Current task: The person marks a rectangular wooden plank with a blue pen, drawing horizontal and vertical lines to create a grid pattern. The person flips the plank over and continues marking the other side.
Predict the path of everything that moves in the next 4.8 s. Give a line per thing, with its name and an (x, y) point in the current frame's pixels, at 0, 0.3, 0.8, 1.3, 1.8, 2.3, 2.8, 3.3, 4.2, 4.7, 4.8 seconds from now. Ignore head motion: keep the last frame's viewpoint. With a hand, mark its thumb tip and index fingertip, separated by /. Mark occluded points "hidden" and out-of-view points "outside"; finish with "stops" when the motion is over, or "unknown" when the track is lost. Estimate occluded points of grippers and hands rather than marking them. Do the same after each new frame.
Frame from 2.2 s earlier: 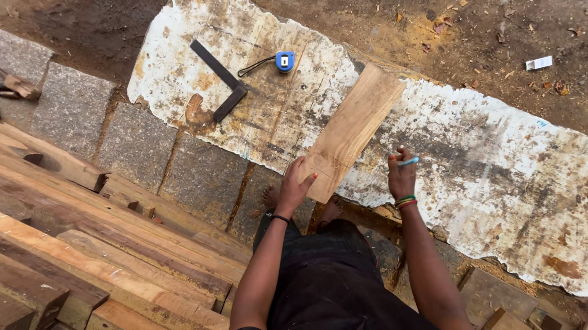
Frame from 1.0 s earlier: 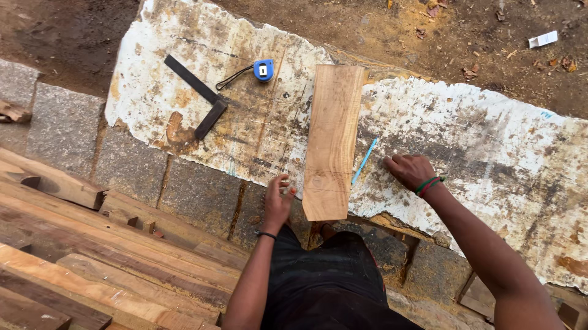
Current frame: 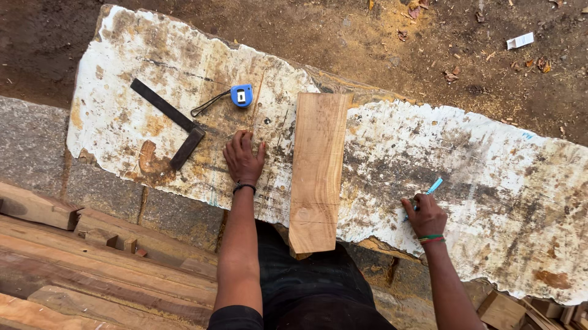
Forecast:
light blue pen: (424, 195) (420, 198) (424, 192) (388, 157) (368, 157) (367, 152) (365, 149) (373, 155) (364, 161) stops
right hand: (404, 200)/(418, 201) (409, 197)/(417, 211) (416, 177)/(419, 181) (380, 145)/(379, 137) (347, 150)/(348, 147) (344, 150)/(344, 149) (345, 147)/(348, 145) (369, 151)/(360, 151) (351, 159)/(351, 155) stops

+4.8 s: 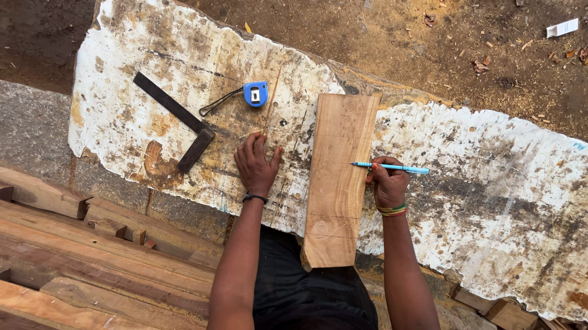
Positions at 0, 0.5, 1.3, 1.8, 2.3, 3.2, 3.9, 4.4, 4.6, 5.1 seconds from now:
light blue pen: (390, 167) (391, 166) (393, 172) (417, 236) (383, 240) (383, 231) (379, 247) (363, 255) (362, 256) (357, 258)
left hand: (278, 147)/(263, 138) (279, 146)/(264, 136) (280, 146)/(264, 137) (279, 143)/(264, 134) (280, 139)/(265, 131) (281, 139)/(267, 131) (281, 135)/(268, 129) stops
right hand: (375, 165)/(375, 162) (376, 163)/(375, 161) (375, 167)/(376, 164) (406, 230)/(405, 228) (371, 235)/(371, 233) (372, 226)/(372, 224) (362, 234)/(364, 233) (351, 238)/(355, 238) stops

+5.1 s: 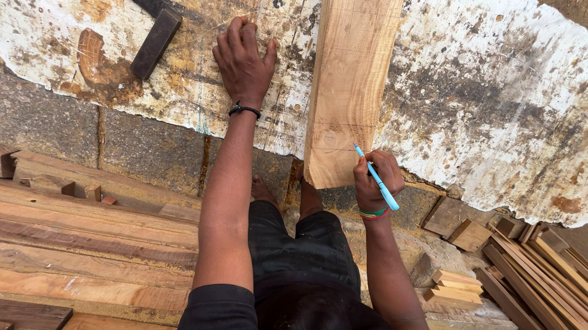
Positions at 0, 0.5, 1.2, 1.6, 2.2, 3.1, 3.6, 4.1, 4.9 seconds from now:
light blue pen: (376, 176) (430, 170) (373, 164) (413, 168) (391, 169) (382, 179) (378, 177) (378, 178) (376, 182)
right hand: (364, 157)/(368, 155) (435, 168)/(419, 145) (365, 136)/(375, 126) (396, 140)/(395, 132) (376, 138)/(377, 136) (367, 148)/(367, 147) (365, 148)/(365, 146) (363, 148)/(364, 147) (362, 152)/(362, 150)

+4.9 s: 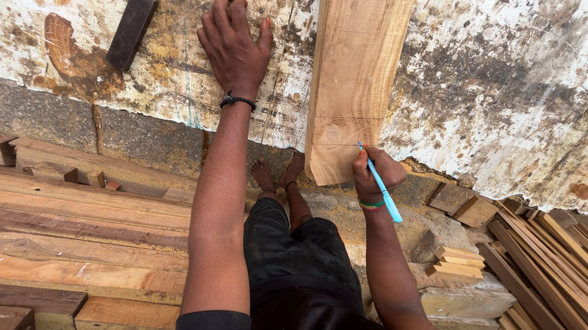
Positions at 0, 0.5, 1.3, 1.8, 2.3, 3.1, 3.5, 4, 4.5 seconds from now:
light blue pen: (379, 182) (380, 183) (388, 177) (394, 161) (390, 161) (393, 161) (393, 162) (389, 164) (390, 170)
right hand: (364, 148)/(365, 147) (364, 150)/(364, 150) (370, 145)/(370, 142) (375, 127)/(375, 126) (373, 125)/(374, 123) (376, 125)/(375, 126) (374, 128)/(373, 130) (371, 130)/(371, 132) (371, 137)/(370, 138)

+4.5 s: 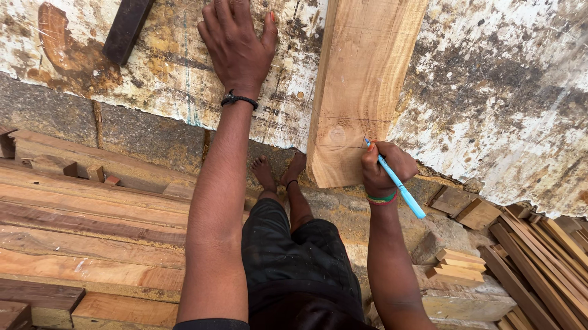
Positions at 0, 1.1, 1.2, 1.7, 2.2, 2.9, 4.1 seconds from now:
light blue pen: (394, 177) (392, 168) (391, 168) (393, 177) (395, 180) (392, 178) (529, 180)
left hand: (265, 11)/outside (265, 14)/outside (264, 12)/outside (261, 14)/outside (262, 13)/outside (261, 12)/outside (242, 9)/outside
right hand: (375, 142)/(375, 144) (374, 133)/(374, 131) (375, 135)/(376, 132) (374, 142)/(375, 145) (376, 144)/(376, 147) (369, 145)/(370, 151) (535, 148)/(534, 138)

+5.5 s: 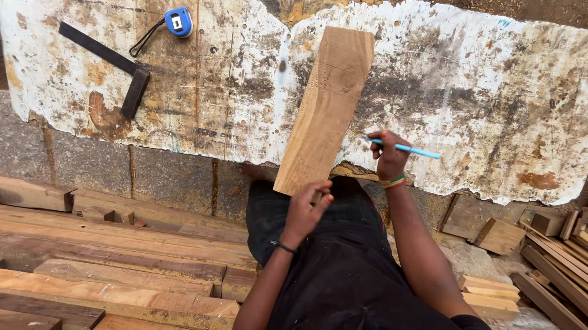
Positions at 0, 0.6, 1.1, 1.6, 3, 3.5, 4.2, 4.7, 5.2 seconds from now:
light blue pen: (401, 148) (383, 159) (376, 155) (376, 156) (377, 156) (376, 156) (376, 158) (415, 117) (390, 97)
left hand: (329, 196)/(325, 184) (309, 191)/(299, 181) (304, 187)/(295, 171) (303, 190)/(294, 172) (304, 191)/(293, 171) (305, 191)/(294, 171) (304, 192)/(293, 172) (294, 175)/(285, 163) (269, 102)/(258, 93)
right hand: (386, 132)/(372, 136) (364, 151)/(363, 147) (359, 153)/(360, 150) (359, 153)/(359, 152) (359, 154)/(360, 152) (358, 153)/(359, 152) (359, 154)/(359, 153) (395, 110)/(397, 109) (374, 90)/(376, 90)

